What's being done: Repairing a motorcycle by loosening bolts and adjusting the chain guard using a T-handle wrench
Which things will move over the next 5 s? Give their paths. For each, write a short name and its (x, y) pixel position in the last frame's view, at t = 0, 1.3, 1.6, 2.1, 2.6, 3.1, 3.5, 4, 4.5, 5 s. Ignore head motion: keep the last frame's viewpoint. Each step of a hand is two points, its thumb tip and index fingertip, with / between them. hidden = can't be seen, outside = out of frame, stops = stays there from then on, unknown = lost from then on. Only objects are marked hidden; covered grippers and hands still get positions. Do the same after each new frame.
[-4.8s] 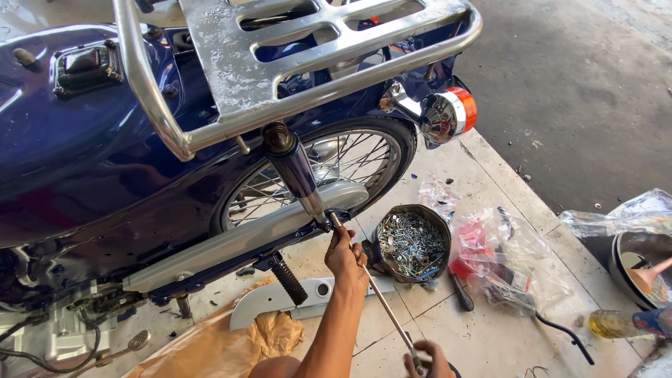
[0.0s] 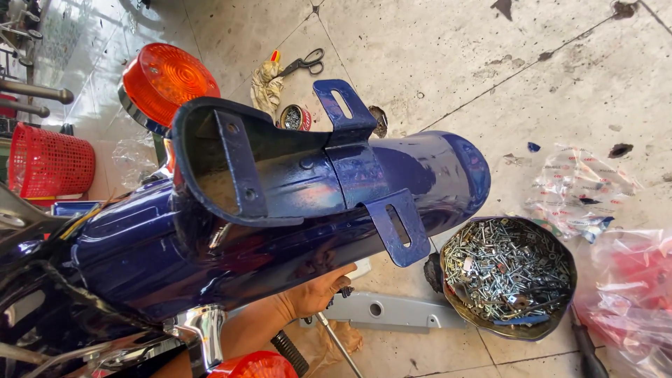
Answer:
metal T-handle wrench: hidden hidden hidden hidden (362, 354) outside (359, 364) (355, 363) (354, 356) outside
silver upper chain guard: (360, 267) (351, 260) (351, 254) (206, 313) (220, 304) (234, 283) (236, 285) (237, 282) (249, 284) (249, 284)
left hand: (343, 284)/(354, 269) (333, 282)/(341, 266) (335, 271)/(339, 260) (337, 259)/(338, 248) (333, 258)/(322, 246) (292, 265)/(292, 260) (290, 264)/(289, 258) (289, 261)/(291, 253) (308, 356)/(298, 317) (341, 321)/(345, 311)

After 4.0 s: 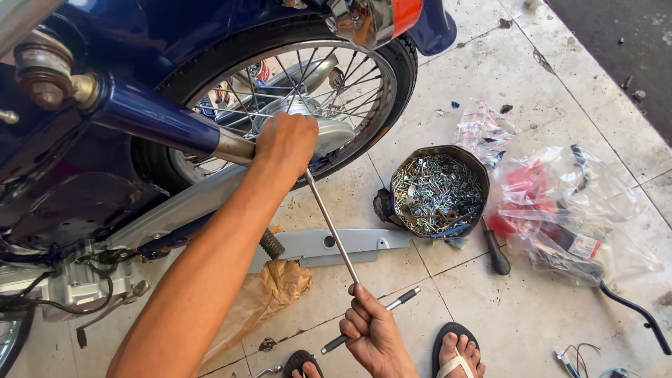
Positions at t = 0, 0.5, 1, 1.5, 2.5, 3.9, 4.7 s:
metal T-handle wrench: (338, 243) (337, 238) (352, 250) (350, 252) (352, 252) (350, 248) (349, 257)
silver upper chain guard: (205, 198) (226, 197) stops
left hand: (298, 139)/(301, 133) (314, 210)/(297, 193) (332, 201)/(337, 191) (328, 202)/(334, 190) (325, 195)/(327, 186) (318, 194)/(318, 194) (310, 190)/(312, 189)
right hand: (361, 287)/(354, 290) (364, 286)/(356, 289) (376, 339)/(411, 322) (375, 329)/(390, 311) (417, 308)/(394, 311) (263, 115)/(266, 138) (403, 274)/(396, 251)

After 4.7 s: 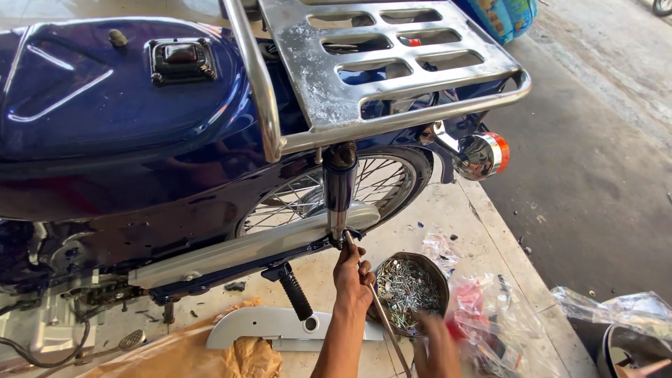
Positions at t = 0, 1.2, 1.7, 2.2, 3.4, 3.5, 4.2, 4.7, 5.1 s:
metal T-handle wrench: (379, 308) (372, 302) (360, 310) (365, 301) (395, 296) (395, 294) (393, 288) (386, 276) (388, 271)
silver upper chain guard: (255, 247) (255, 247) (255, 247) (255, 247) (255, 247) (255, 247) (266, 237) (266, 226) (262, 226)
left hand: (353, 247)/(355, 246) (344, 275)/(364, 283) unknown
right hand: (413, 332)/(410, 310) (386, 351)/(388, 348) (373, 355)/(370, 356) (378, 345)/(373, 349) (422, 328)/(411, 336) (423, 326)/(412, 334) (414, 330)/(419, 322) (404, 318)/(405, 316) (412, 317)/(405, 322)

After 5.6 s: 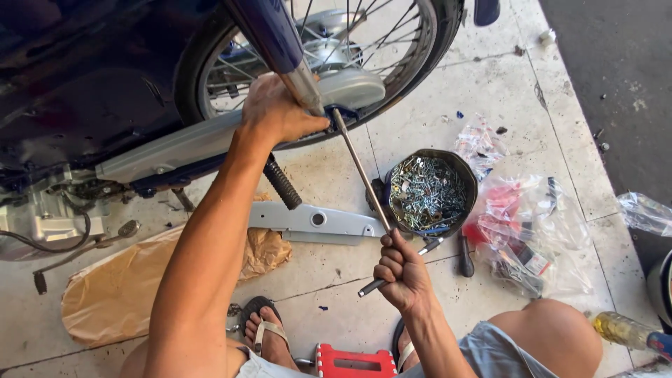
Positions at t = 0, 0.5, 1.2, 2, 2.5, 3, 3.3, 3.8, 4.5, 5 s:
metal T-handle wrench: (368, 186) (370, 186) (361, 190) (358, 191) (367, 205) (376, 200) (390, 212) (368, 271) stops
silver upper chain guard: (229, 130) (229, 127) (229, 132) (221, 132) (236, 116) (236, 116) (236, 116) (236, 116) (233, 113) (218, 114)
left hand: (325, 120)/(314, 81) (323, 119)/(312, 85) (326, 120)/(313, 85) (324, 119)/(302, 87) (347, 116)/(343, 111) (346, 102)/(344, 110) (345, 139)/(342, 153) (297, 122)/(306, 119) (333, 113)/(302, 65) (330, 80)/(287, 67)
right hand: (398, 228)/(393, 239) (421, 223)/(385, 228) (399, 253)/(396, 231) (385, 239)/(388, 231) (401, 241)/(388, 235) (410, 244)/(399, 235) (435, 251)/(420, 256) (391, 268)/(396, 281) (338, 106)/(329, 52) (339, 126)/(350, 55)

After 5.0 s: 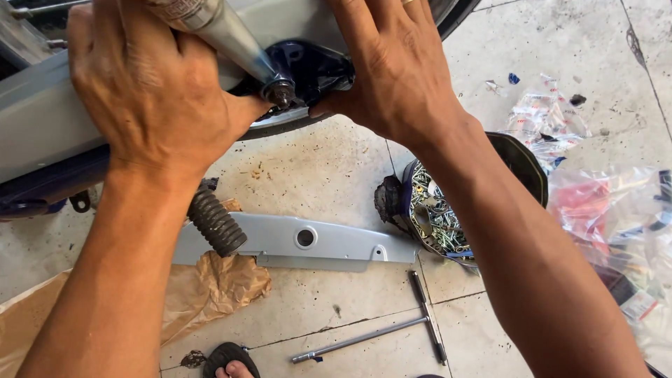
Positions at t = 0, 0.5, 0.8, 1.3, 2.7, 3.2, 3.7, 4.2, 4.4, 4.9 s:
silver upper chain guard: (74, 105) (90, 115) (74, 130) (73, 121) (122, 117) (107, 114) (103, 111) (73, 110) (51, 100) (27, 88)
left hand: (293, 35)/(186, 4) (250, 73)/(192, 23) (227, 103)/(190, 5) (210, 105)/(185, 33) (265, 94)/(242, 45) (265, 83)/(241, 43) (260, 85)/(246, 23) (263, 72)/(209, 53) (274, 67)/(194, 49) (250, 71)/(185, 65)
right hand: (318, 119)/outside (328, 95)/outside (348, 55)/outside (351, 41)/outside outside outside outside (369, 50)/(376, 8) (376, 54)/(383, 16) (386, 57)/(389, 29)

